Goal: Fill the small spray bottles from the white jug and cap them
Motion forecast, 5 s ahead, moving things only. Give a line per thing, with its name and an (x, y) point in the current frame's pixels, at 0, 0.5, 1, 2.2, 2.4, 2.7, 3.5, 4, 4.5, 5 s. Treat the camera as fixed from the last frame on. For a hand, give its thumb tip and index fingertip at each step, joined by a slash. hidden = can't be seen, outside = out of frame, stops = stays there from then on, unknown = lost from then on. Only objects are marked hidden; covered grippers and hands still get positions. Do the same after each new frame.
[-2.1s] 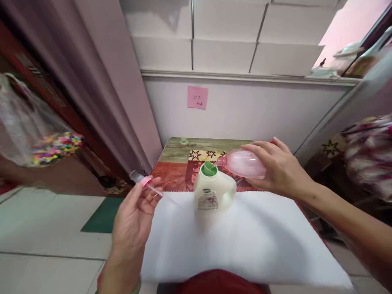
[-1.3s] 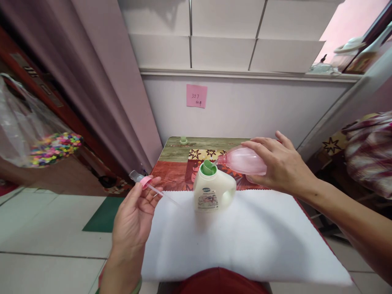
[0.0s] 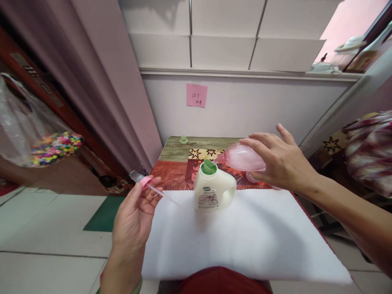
pink translucent spray bottle: (244, 158) (243, 156) (243, 156) (242, 153) (241, 152) (238, 151) (230, 152) (229, 152) (230, 151) (248, 193)
grey and pink spray head with tube: (142, 180) (142, 180) (141, 180) (142, 181) (142, 181) (142, 181) (144, 181) (146, 181) (149, 180) (152, 177)
left hand: (141, 181)/(150, 178) (141, 180)/(149, 179) (140, 181)/(149, 179) (141, 182)/(150, 178) (141, 182)/(150, 178) (140, 183)/(149, 179) (142, 182)/(151, 179) (143, 183)/(153, 179) (148, 180)/(156, 179) (156, 177)/(162, 175)
right hand: (250, 164)/(241, 142) (253, 162)/(239, 140) (252, 162)/(239, 140) (253, 156)/(235, 142) (251, 156)/(231, 142) (245, 154)/(228, 145) (243, 146)/(217, 148) (233, 152)/(217, 150) (238, 150)/(217, 149) (244, 206)/(249, 173)

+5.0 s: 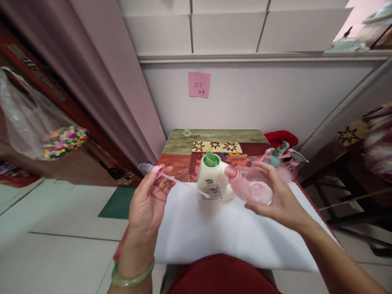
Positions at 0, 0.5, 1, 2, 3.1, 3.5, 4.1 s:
pink translucent spray bottle: (251, 186) (245, 207) (236, 210) (226, 206) (209, 200) (211, 211) (199, 212)
grey and pink spray head with tube: (152, 170) (161, 164) (170, 168) (190, 176) (172, 173) (179, 172) (168, 180)
left hand: (156, 170)/(162, 168) (167, 165)/(171, 166) (180, 170)/(182, 168) (200, 179)/(201, 176) (176, 179)/(186, 178) (175, 189)/(191, 185) (166, 196)/(176, 195)
right hand: (247, 199)/(252, 165) (245, 223)/(247, 190) (233, 231)/(235, 192) (220, 221)/(236, 190) (204, 214)/(207, 205) (212, 221)/(212, 194) (187, 249)/(207, 208)

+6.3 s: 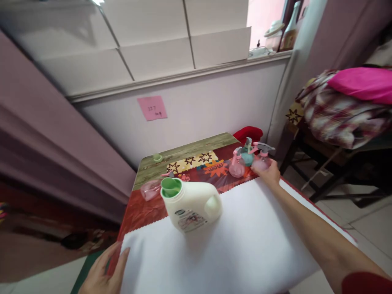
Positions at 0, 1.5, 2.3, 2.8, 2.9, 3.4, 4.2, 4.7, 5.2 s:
pink translucent spray bottle: (261, 165) (205, 281) (215, 262) (211, 196) (205, 191) (196, 184) (193, 182) (188, 182) (177, 184)
grey and pink spray head with tube: (264, 149) (181, 177) (115, 189) (153, 227) (158, 227) (160, 226) (163, 227) stops
left hand: (125, 251)/(121, 248) (184, 236)/(176, 226) (73, 255)/(88, 232) (146, 244)/(147, 240) (152, 245)/(154, 241) (155, 246)/(154, 243) (155, 248)/(155, 244) stops
right hand: (252, 167)/(267, 160) (194, 279)/(210, 224) (209, 256)/(217, 213) (212, 202)/(204, 168) (210, 197)/(199, 166) (207, 184)/(189, 165) (206, 178)/(184, 166) (205, 172)/(177, 170) (198, 170)/(164, 181)

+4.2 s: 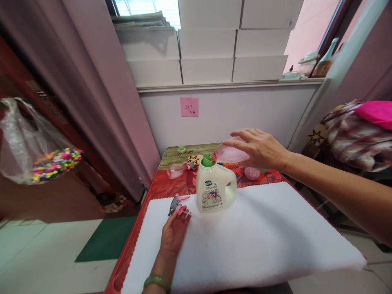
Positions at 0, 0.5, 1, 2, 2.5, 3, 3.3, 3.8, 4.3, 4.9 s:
pink translucent spray bottle: (232, 153) (229, 151) (225, 147) (210, 142) (210, 142) (247, 162) (246, 208) (248, 218) (249, 222) (251, 225)
grey and pink spray head with tube: (176, 205) (177, 205) (177, 205) (177, 204) (176, 204) (166, 199) (158, 176) (187, 171) (217, 182) (218, 188)
left hand: (177, 211)/(178, 207) (177, 211)/(178, 207) (177, 211)/(179, 207) (177, 211)/(178, 204) (177, 212)/(178, 205) (166, 205)/(167, 198) (164, 181)/(162, 177) (200, 180)/(190, 168) (227, 192)/(221, 185) (227, 198)/(228, 193)
right hand: (236, 158)/(224, 143) (237, 152)/(220, 144) (235, 147)/(214, 147) (228, 147)/(204, 149) (219, 147)/(203, 151) (243, 174)/(248, 149) (251, 220)/(246, 195) (254, 233)/(248, 202) (254, 245)/(250, 207) (239, 237)/(261, 227)

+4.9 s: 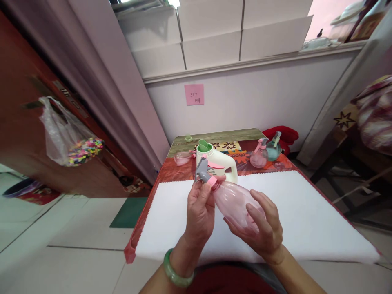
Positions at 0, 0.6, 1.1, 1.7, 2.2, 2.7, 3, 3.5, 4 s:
pink translucent spray bottle: (238, 207) (231, 219) (227, 219) (232, 214) (232, 221) (229, 224) (214, 218) (209, 214) (220, 208)
grey and pink spray head with tube: (205, 171) (200, 174) (196, 176) (193, 181) (194, 179) (196, 178) (187, 176) (173, 183) (189, 174)
left hand: (211, 181)/(215, 176) (205, 187)/(210, 182) (198, 186)/(208, 180) (198, 184)/(205, 182) (197, 189)/(207, 185) (195, 189)/(208, 184) (211, 227)/(205, 189) (177, 189)/(192, 185) (189, 177)/(199, 180)
right hand: (228, 217)/(243, 208) (242, 224)/(227, 197) (237, 229)/(225, 199) (230, 217)/(228, 225) (222, 238)/(238, 199) (242, 206)/(218, 213) (227, 215)/(213, 201) (205, 237)/(218, 196) (231, 199)/(213, 204)

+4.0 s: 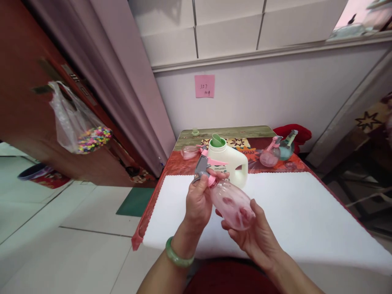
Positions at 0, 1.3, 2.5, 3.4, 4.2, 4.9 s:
pink translucent spray bottle: (233, 205) (244, 213) (250, 217) (244, 209) (243, 206) (246, 211)
grey and pink spray head with tube: (204, 168) (209, 174) (214, 173) (208, 173) (204, 174) (210, 174)
left hand: (205, 171)/(214, 175) (212, 172)/(221, 173) (216, 179)/(230, 176) (212, 176)/(225, 175) (212, 172)/(219, 174) (214, 178)/(225, 176)
right hand: (247, 197)/(224, 200) (239, 218)/(250, 223) (234, 233)/(265, 198) (238, 231)/(248, 193) (240, 215)/(244, 210) (234, 221)/(260, 201)

